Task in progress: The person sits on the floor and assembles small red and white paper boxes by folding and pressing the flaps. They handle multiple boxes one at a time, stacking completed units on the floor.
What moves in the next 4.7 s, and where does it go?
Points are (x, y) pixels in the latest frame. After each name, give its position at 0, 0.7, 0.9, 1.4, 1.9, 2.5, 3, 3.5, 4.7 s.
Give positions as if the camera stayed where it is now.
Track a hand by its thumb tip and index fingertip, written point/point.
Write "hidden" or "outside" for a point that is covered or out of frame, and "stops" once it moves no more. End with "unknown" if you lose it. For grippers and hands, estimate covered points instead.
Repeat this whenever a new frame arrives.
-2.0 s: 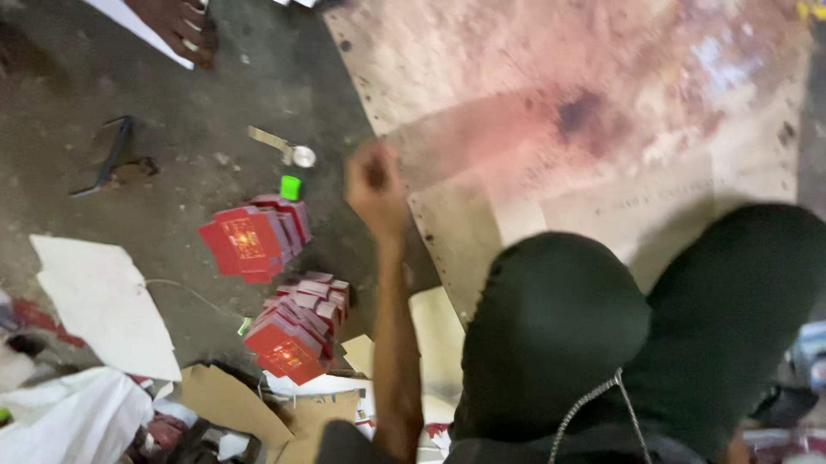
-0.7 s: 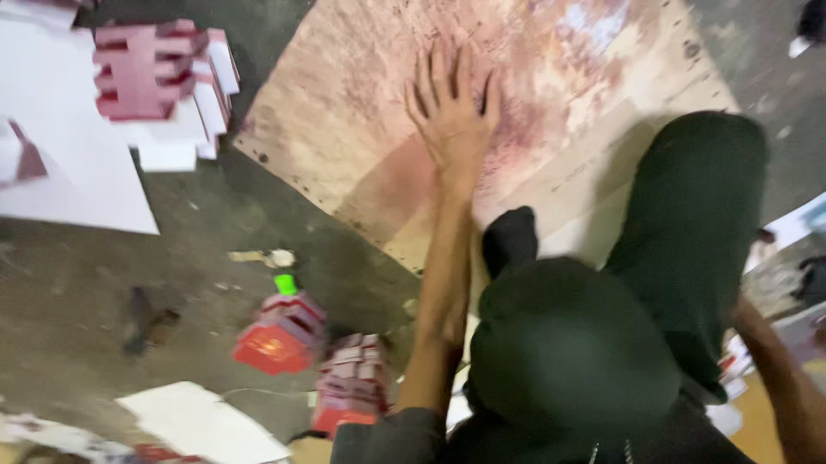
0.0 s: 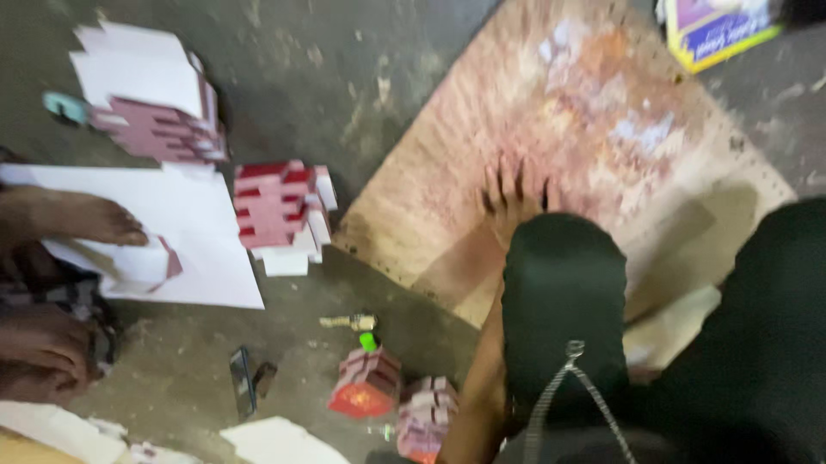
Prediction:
left hand: (508, 176)/(483, 160) (537, 181)/(509, 160) (517, 231)/(491, 219) (473, 322)/(451, 324) (474, 320)/(461, 321) (484, 341)/(458, 347) (465, 322)/(440, 328) (411, 315)/(385, 317) (425, 298)/(414, 297)
right hand: (640, 215)/(653, 199) (631, 203)/(626, 181) (557, 247)/(548, 219) (560, 273)/(549, 233) (558, 276)/(551, 237) (554, 255)/(545, 216) (546, 252)/(542, 209) (527, 321)/(533, 317) (485, 310)/(471, 264)

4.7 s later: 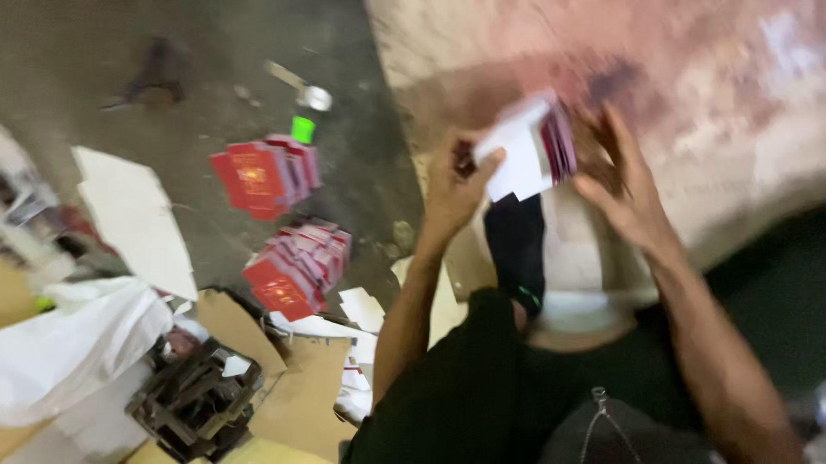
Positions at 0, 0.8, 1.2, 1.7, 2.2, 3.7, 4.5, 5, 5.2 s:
bundle of red and white paper box blanks: (527, 147) (626, 171) (615, 160) (611, 172) (608, 157) (551, 197) (549, 185) (561, 189) (563, 171)
left hand: (487, 136)/(473, 127) (586, 193)/(601, 159) (591, 195)/(604, 154) (590, 180)/(605, 142) (564, 178)/(560, 157) (543, 213)/(549, 189) stops
right hand: (567, 183)/(591, 122) (638, 182)/(646, 153) (622, 170)/(637, 139) (615, 175)/(628, 143) (633, 154)/(639, 148) (568, 199)/(577, 186) (577, 193)/(587, 177) stops

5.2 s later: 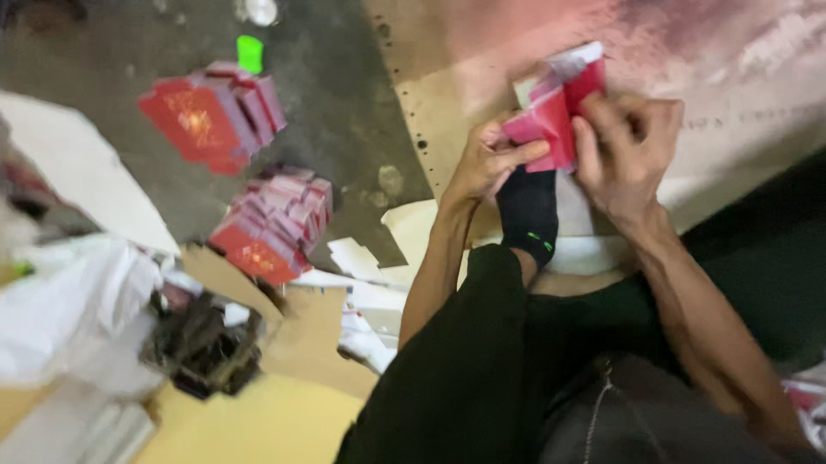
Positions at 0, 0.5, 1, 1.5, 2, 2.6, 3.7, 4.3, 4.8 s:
bundle of red and white paper box blanks: (554, 108) (564, 127) (544, 145) (551, 114) (548, 125) (548, 118) (551, 118) (547, 124) (546, 129)
right hand: (576, 138)/(588, 115) (583, 149)/(603, 119) (568, 150)/(586, 127) (575, 145)/(600, 112) (566, 160)/(585, 131) (579, 142)/(594, 116) (578, 154)/(592, 129) (564, 146)/(589, 120) (563, 162)/(585, 137)

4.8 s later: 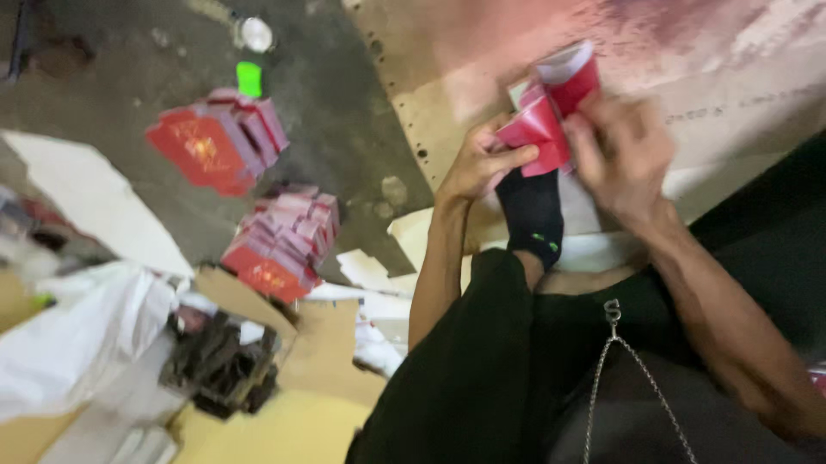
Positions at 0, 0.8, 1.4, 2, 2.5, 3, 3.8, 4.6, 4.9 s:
bundle of red and white paper box blanks: (547, 110) (548, 106) (556, 102) (556, 112) (559, 97) (549, 97) (547, 95) (545, 103) (549, 97)
left hand: (529, 149)/(532, 117) (537, 148)/(540, 118) (533, 151)/(539, 118) (529, 146)/(535, 114) (533, 148)/(539, 115) (534, 135)/(525, 104) (557, 119)/(537, 101) (563, 121)/(530, 97) (565, 120)/(527, 85)
right hand: (565, 141)/(587, 115) (573, 133)/(588, 111) (566, 123)/(583, 94) (565, 129)/(582, 102) (580, 121)/(593, 96) (562, 131)/(582, 113) (573, 145)/(581, 145) (572, 148)/(581, 145) (583, 132)/(585, 130)

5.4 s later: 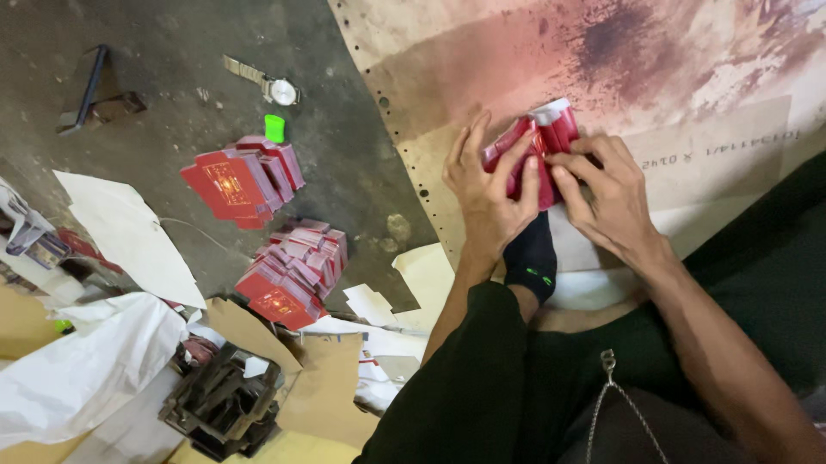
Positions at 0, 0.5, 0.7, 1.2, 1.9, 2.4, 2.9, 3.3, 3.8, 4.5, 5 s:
bundle of red and white paper box blanks: (533, 148) (536, 149) (536, 160) (531, 153) (533, 169) (544, 163) (546, 171) (543, 172) (537, 152) (543, 160) (538, 161)
left hand: (538, 162)/(529, 135) (540, 167)/(523, 156) (527, 173)/(490, 147) (516, 192)/(518, 170) (518, 195)/(520, 174) (522, 204)/(526, 186) (523, 201)/(526, 188) (519, 203)/(522, 187) (524, 197)/(527, 183) (517, 199)/(521, 180) (515, 197)/(519, 180)
right hand: (562, 170)/(561, 157) (568, 164)/(571, 139) (571, 158)/(573, 141) (567, 175)/(576, 146) (556, 186)/(559, 166) (553, 190)/(569, 169) (543, 196)/(571, 168) (545, 193)/(571, 168) (558, 180)/(571, 160) (555, 179)/(559, 159) (542, 178)/(552, 157)

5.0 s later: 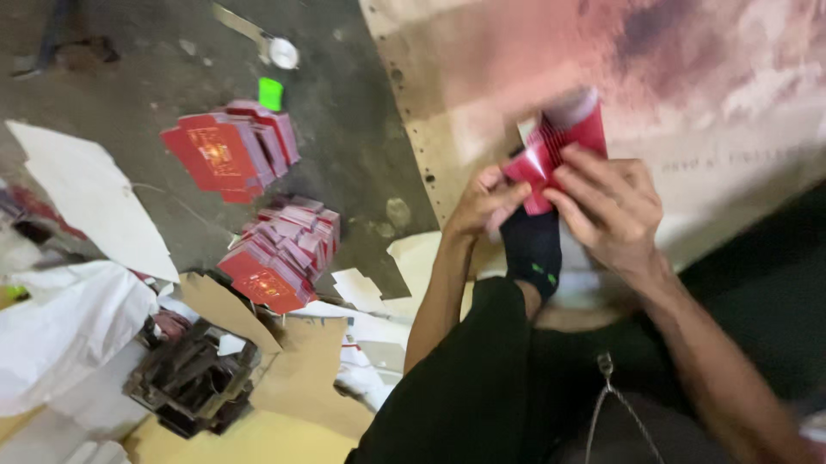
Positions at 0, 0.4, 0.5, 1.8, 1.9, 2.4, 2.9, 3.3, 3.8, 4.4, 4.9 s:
bundle of red and white paper box blanks: (556, 144) (560, 152) (557, 134) (552, 147) (562, 138) (554, 142) (559, 139) (558, 140) (560, 137) (562, 130) (553, 165)
right hand: (564, 162)/(579, 140) (566, 172)/(583, 150) (563, 171)/(580, 152) (572, 174)/(562, 164) (576, 171)/(567, 160) (566, 164)/(565, 153) (569, 164)/(571, 155) (582, 167)/(577, 165) (573, 171)/(575, 158) (567, 165)/(575, 149) (554, 183)/(559, 167)

